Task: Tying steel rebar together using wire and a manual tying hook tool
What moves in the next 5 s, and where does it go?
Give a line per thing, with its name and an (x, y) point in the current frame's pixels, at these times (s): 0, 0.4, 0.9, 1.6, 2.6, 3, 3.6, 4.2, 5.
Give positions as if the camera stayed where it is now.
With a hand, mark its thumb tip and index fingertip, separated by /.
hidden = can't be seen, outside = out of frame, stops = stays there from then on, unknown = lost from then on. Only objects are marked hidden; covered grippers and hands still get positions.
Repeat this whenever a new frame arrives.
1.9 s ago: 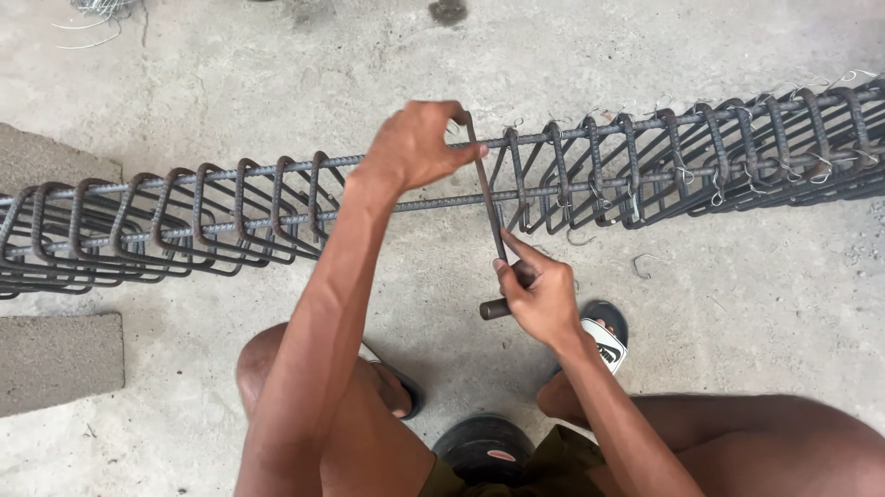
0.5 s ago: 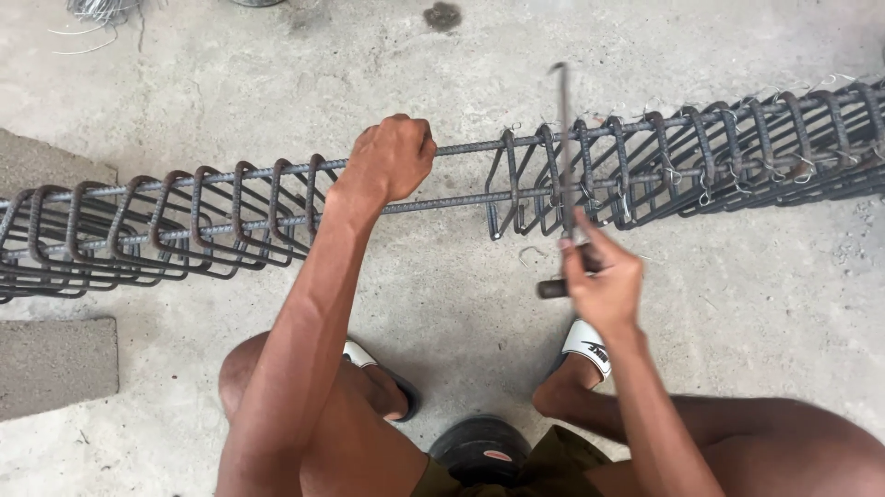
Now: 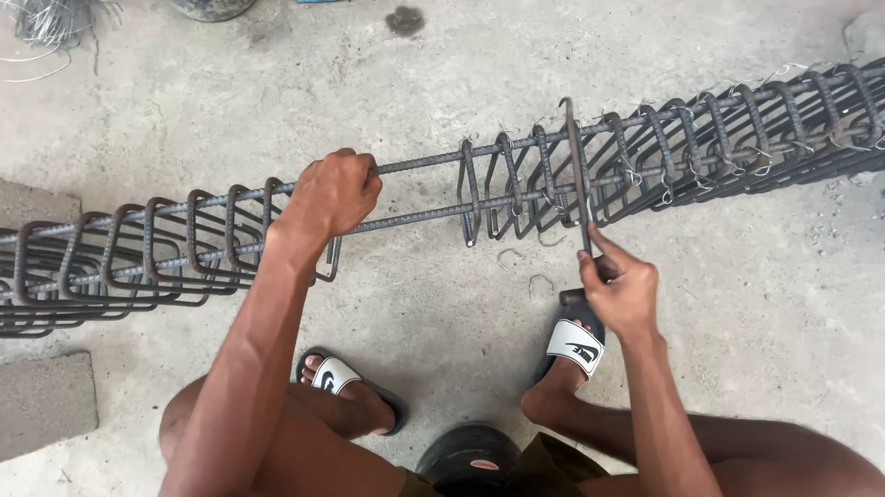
steel tying hook with T-handle: (582, 200) (585, 202) (622, 196) (531, 221) (551, 211) (547, 212) (593, 196) (585, 198) (628, 186)
left hand: (373, 179)/(371, 186) (381, 181)/(376, 189) (382, 187)/(375, 192) (386, 189)/(382, 194) (443, 210)/(424, 204) (435, 216)/(423, 209) (438, 226)/(424, 222) stops
right hand: (584, 260)/(585, 228) (592, 258)/(595, 227) (626, 260)/(632, 226) (548, 283)/(545, 251) (549, 263)/(559, 278) (552, 268)/(548, 271) (597, 249)/(608, 258) (591, 251)/(601, 259) (628, 243)/(632, 253)

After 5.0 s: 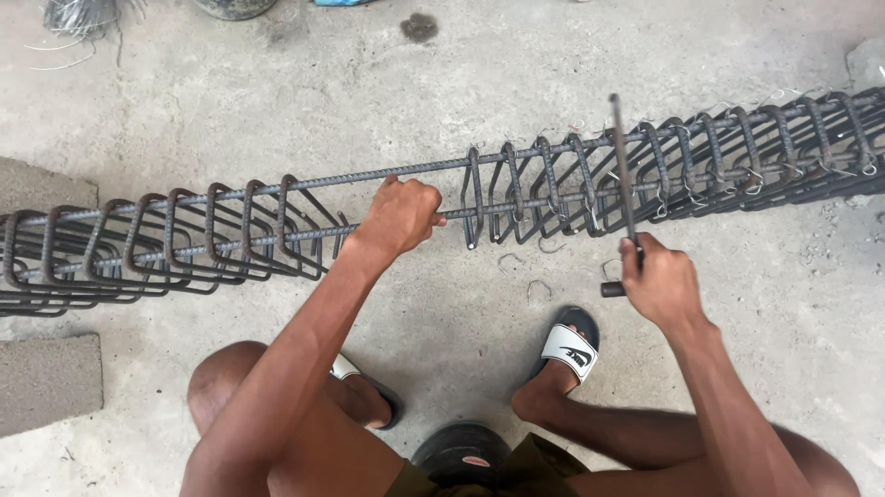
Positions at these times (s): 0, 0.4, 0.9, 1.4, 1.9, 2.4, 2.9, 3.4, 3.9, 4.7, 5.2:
steel tying hook with T-handle: (626, 193) (622, 196) (599, 200) (600, 192) (486, 233) (528, 180) (721, 158) (686, 177) (675, 176) (670, 173) (689, 166)
left hand: (441, 222)/(424, 217) (438, 223)/(422, 219) (436, 223)/(423, 219) (437, 220)/(423, 216) (407, 173)/(390, 183) (393, 171)/(383, 183) (343, 187)/(345, 182) (353, 195)/(367, 184) (372, 183)/(374, 188) (374, 186)/(380, 189) (376, 185)/(382, 189)
right hand: (624, 248)/(628, 258) (626, 248)/(633, 256) (601, 249)/(601, 265) (598, 241)/(598, 263) (495, 281)/(503, 300) (545, 238)/(555, 250) (729, 204)/(719, 215) (692, 220)/(687, 236) (673, 227)/(675, 246) (669, 217)/(666, 238) (684, 212)/(673, 230)

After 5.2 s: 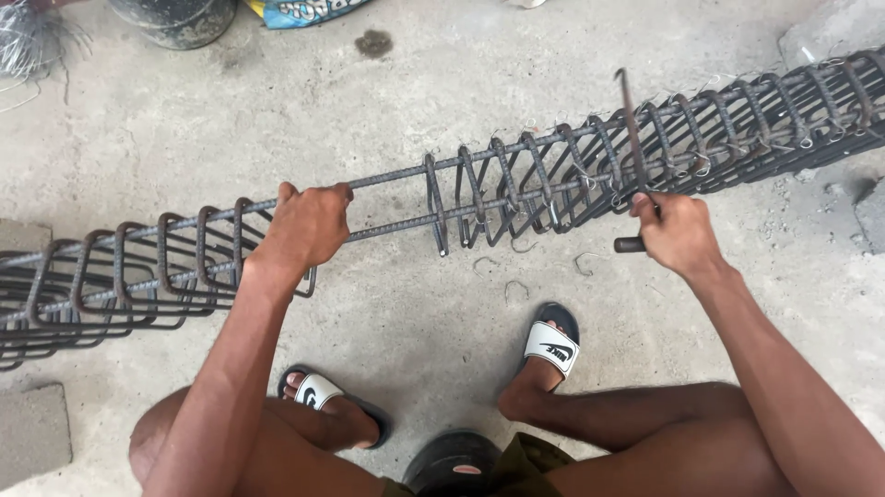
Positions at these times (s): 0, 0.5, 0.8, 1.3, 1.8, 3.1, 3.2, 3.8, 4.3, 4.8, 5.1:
steel tying hook with T-handle: (639, 160) (642, 158) (648, 162) (669, 214) (647, 208) (640, 165) (625, 177) (604, 192) (602, 174) (600, 152) (647, 130)
left hand: (338, 204)/(345, 207) (339, 204)/(343, 210) (323, 216)/(336, 213) (323, 219)/(334, 223) (330, 218)/(341, 226) (349, 211)/(351, 216) (348, 212)/(350, 217) (349, 212)/(354, 214) (348, 211)/(353, 214) (379, 199)/(389, 194) (375, 200)/(386, 209)
right hand: (639, 204)/(632, 223) (640, 207)/(630, 228) (660, 211)/(648, 221) (686, 263)/(687, 261) (677, 248)/(676, 226) (649, 216)/(646, 184) (637, 229)/(634, 197) (621, 242)/(618, 216) (618, 226)/(615, 198) (617, 195)/(614, 167) (669, 172)/(671, 136)

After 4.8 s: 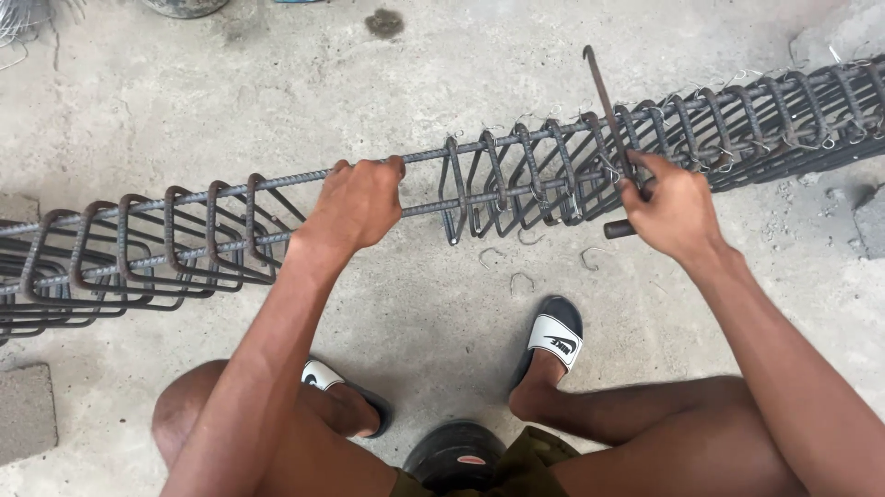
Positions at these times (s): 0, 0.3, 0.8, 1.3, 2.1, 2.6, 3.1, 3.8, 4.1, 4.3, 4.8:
steel tying hook with T-handle: (617, 141) (665, 120) (637, 137) (614, 127) (592, 141) stops
short piece of tie wire: hidden hidden (422, 160) (422, 157) (450, 189) (472, 176) (490, 242) (485, 211) (485, 211) (481, 207) (481, 203)
left hand: (389, 182)/(398, 178) (387, 182)/(396, 192) (413, 165)/(432, 171) (419, 156)/(439, 159) (448, 164)/(458, 183) (474, 191)/(476, 220) (481, 230)/(478, 251) (462, 195)/(467, 202) (472, 196)/(482, 203) (481, 200)/(488, 209) (471, 199)/(481, 199)
right hand: (627, 188)/(625, 159) (679, 166)/(683, 130) (662, 177)/(661, 150) (642, 184)/(640, 149) (465, 187)/(459, 185) (477, 187)/(463, 160) (506, 253)/(505, 248) (508, 226)/(504, 223) (503, 222)/(498, 219) (499, 218)/(496, 211) (492, 205)/(489, 199)

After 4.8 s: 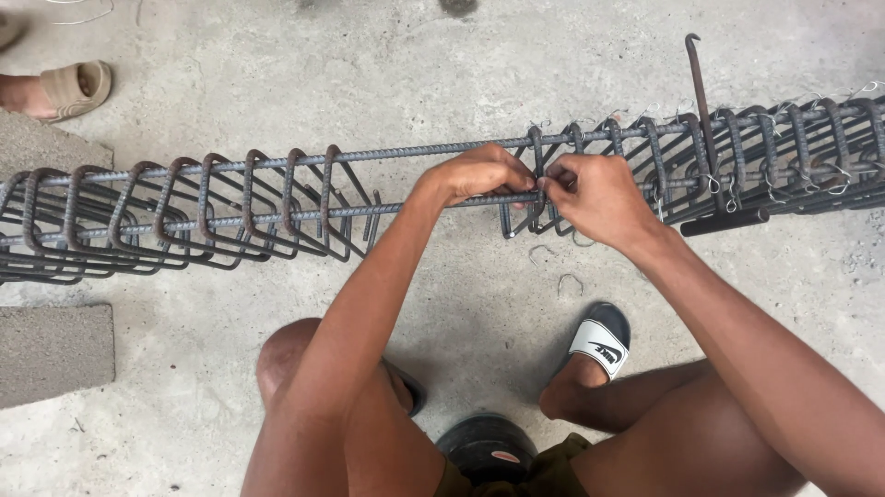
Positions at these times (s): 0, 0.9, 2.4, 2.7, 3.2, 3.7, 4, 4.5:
steel tying hook with T-handle: (707, 130) (707, 130) (724, 167) (806, 163) (711, 309) (627, 286) (630, 287) (603, 303)
left hand: (527, 182)/(536, 184) (558, 188)/(537, 180) (536, 164)/(545, 175) (546, 169)/(556, 165) (559, 189)/(552, 158) (554, 198)/(547, 168) (554, 196)/(547, 170) (548, 189)/(546, 172)
right hand: (550, 190)/(548, 184) (619, 149)/(617, 143) (695, 182)/(750, 204) (800, 164)/(835, 177) (791, 369)/(752, 293) (715, 302)/(665, 255) (710, 303)/(667, 254) (617, 380)/(642, 291)

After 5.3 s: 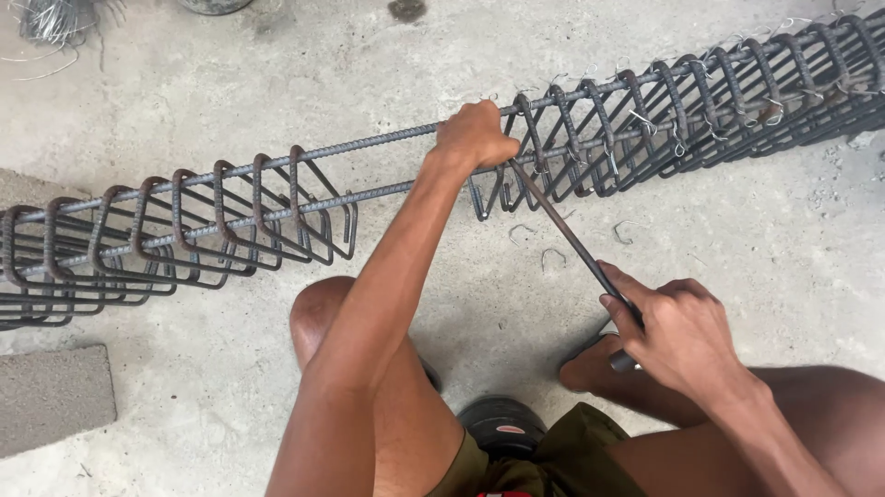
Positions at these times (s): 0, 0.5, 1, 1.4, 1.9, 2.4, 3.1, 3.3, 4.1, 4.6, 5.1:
steel tying hook with T-handle: (581, 251) (569, 255) (554, 260) (544, 264) (568, 265) (601, 246) (627, 181) (628, 179) (638, 183) (632, 185) (630, 196)
short piece of tie wire: (510, 163) (505, 161) (502, 157) (499, 163) (501, 168) (492, 168) stops
left hand: (493, 157)/(498, 151) (520, 149)/(502, 151) (498, 144)/(491, 148) (493, 147)/(484, 149) (495, 150)/(483, 153) (497, 158)/(490, 158) (499, 178)/(500, 178) (504, 179)/(498, 177) (499, 159)/(474, 169) (482, 154)/(471, 157) (500, 297)/(496, 298)
right hand: (615, 303)/(608, 266) (592, 310)/(592, 289) (565, 300)/(554, 315) (565, 306)/(555, 313) (595, 298)/(582, 307) (636, 277)/(625, 300) (659, 224)/(659, 236) (663, 225)/(662, 231) (667, 223)/(665, 239) (661, 227)/(664, 253) (666, 242)/(666, 249)

